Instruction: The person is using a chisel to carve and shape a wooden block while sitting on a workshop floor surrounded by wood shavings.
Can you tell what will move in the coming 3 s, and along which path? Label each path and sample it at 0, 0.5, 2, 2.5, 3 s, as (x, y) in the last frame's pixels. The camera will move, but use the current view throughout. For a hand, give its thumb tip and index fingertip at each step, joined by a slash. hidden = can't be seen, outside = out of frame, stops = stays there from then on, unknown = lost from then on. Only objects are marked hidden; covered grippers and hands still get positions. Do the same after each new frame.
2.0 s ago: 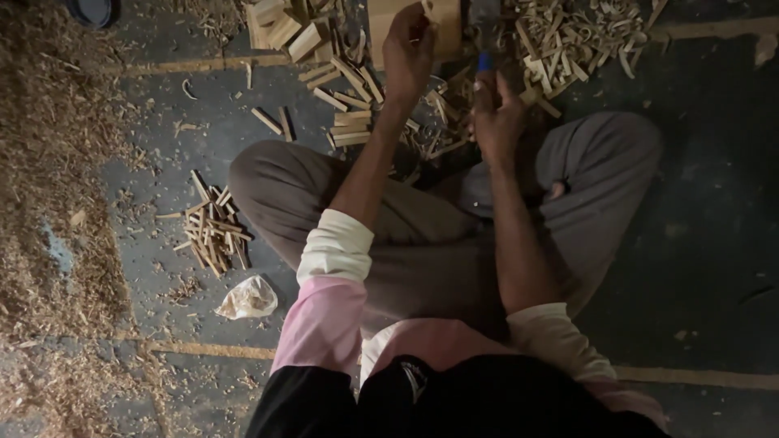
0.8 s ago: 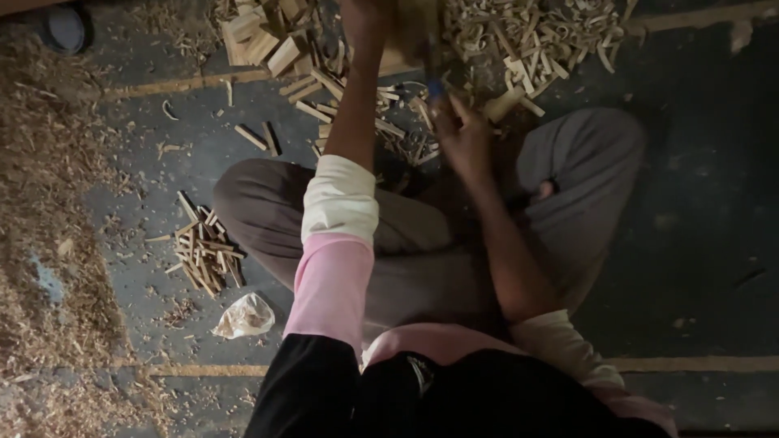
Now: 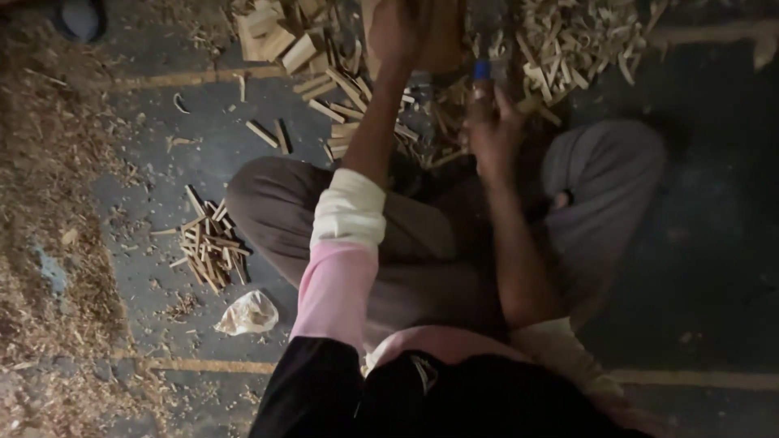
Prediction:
chisel with blue collar: (481, 69) (439, 85) hidden (460, 90) hidden
thin wooden peg: hidden outside (220, 178) hidden hidden
left hand: outside (441, 11)/outside (228, 177)/(223, 171) unknown
right hand: (476, 87)/(475, 79) (444, 104)/(444, 91) (453, 102)/(454, 79) (464, 110)/(467, 84) (453, 101)/(458, 75)

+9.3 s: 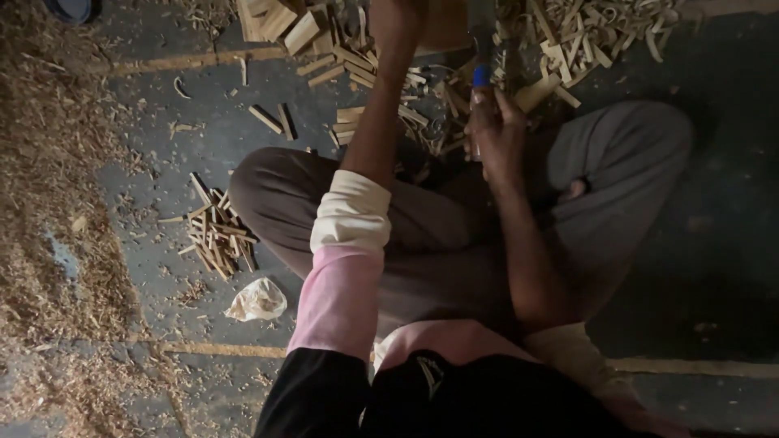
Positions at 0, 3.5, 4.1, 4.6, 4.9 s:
chisel with blue collar: (481, 75) (484, 96) (479, 88) (471, 71) (459, 69)
right hand: (476, 97)/(471, 94) (482, 115)/(476, 115) (480, 109)/(473, 101) (471, 94)/(470, 93) (460, 93)/(466, 80)

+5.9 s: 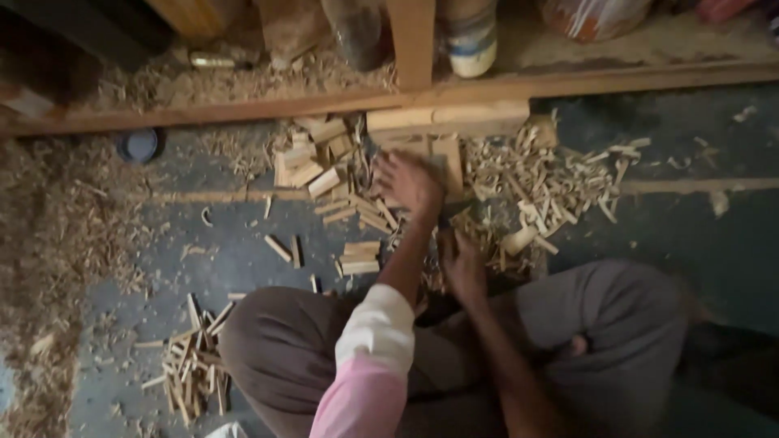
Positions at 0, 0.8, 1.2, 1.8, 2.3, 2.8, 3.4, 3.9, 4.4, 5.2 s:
chisel with blue collar: (443, 224) (466, 210) (467, 219) (447, 222) (437, 207) (438, 188) (481, 181) hidden hidden (450, 200)
thin wooden peg: (427, 147) (420, 136) (421, 133) hidden hidden hidden (450, 126) (443, 126) (440, 125) (436, 124)
left hand: (422, 159)/(386, 152) (419, 144)/(407, 140) (416, 140)/(409, 144) (419, 139)/(408, 136) (415, 144)/(383, 133) (420, 136)/(384, 134) (448, 131)/(436, 126) (450, 138)/(442, 139) (433, 142)/(423, 134) (432, 140)/(398, 127)
right hand: (445, 238)/(449, 230) (470, 222)/(461, 234) (467, 230)/(459, 234) (447, 236)/(450, 234) (439, 217)/(439, 227) (439, 198)/(431, 207) (485, 195)/(484, 221) unknown

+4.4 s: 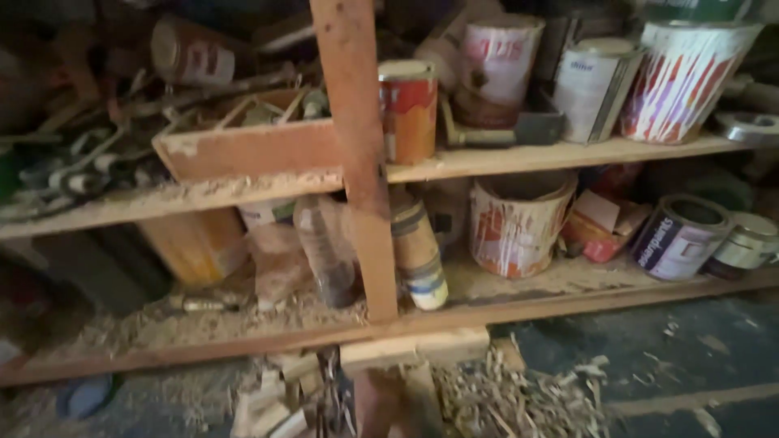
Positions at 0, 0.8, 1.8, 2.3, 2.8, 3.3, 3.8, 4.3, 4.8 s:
chisel with blue collar: hidden (421, 437) (418, 395) (443, 437) (432, 435) (430, 437) (433, 434) outside outside
left hand: (400, 368)/(390, 359) (399, 367)/(366, 355) (388, 363)/(363, 353) (408, 377)/(395, 381) (387, 369)/(387, 368) (404, 363)/(391, 363) (393, 363)/(389, 362) (395, 359)/(389, 354) (387, 347)/(379, 347)
right hand: (440, 430)/(448, 407) outside (422, 417)/(422, 410) (438, 420)/(436, 424) outside outside outside stops

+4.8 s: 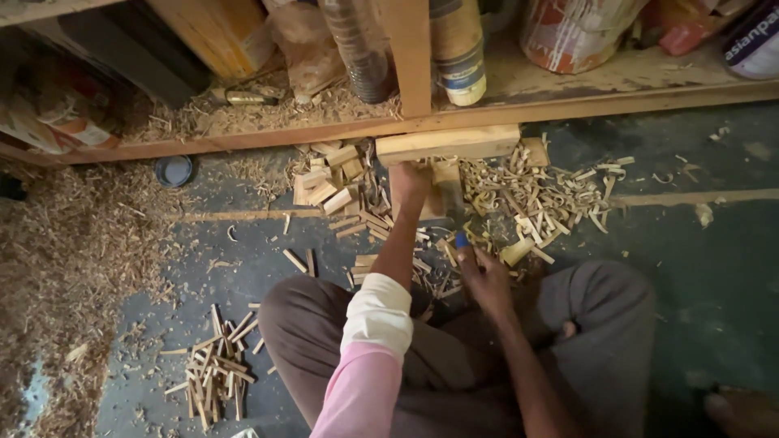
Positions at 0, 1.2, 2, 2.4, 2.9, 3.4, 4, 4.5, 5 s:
chisel with blue collar: (460, 240) (452, 243) (479, 221) (480, 240) (457, 241) (435, 205) (481, 238) (466, 234) (463, 236)
thin wooden peg: hidden (440, 175) (429, 165) hidden hidden hidden hidden (453, 207) (457, 232)
left hand: (426, 166)/(418, 166) (425, 179)/(409, 175) (423, 171)/(410, 165) (432, 170)/(427, 170) (429, 165)/(418, 165) (403, 155)/(397, 156) (434, 167)/(427, 164) (458, 210)/(451, 199) (455, 238)/(451, 225)
right hand: (462, 253)/(461, 253) (454, 255)/(455, 250) (474, 239)/(468, 239) (478, 254)/(473, 254) (457, 255)/(458, 248) (433, 223)/(431, 226) (480, 252)/(474, 258) (462, 253)/(467, 244) (462, 251)/(468, 243)

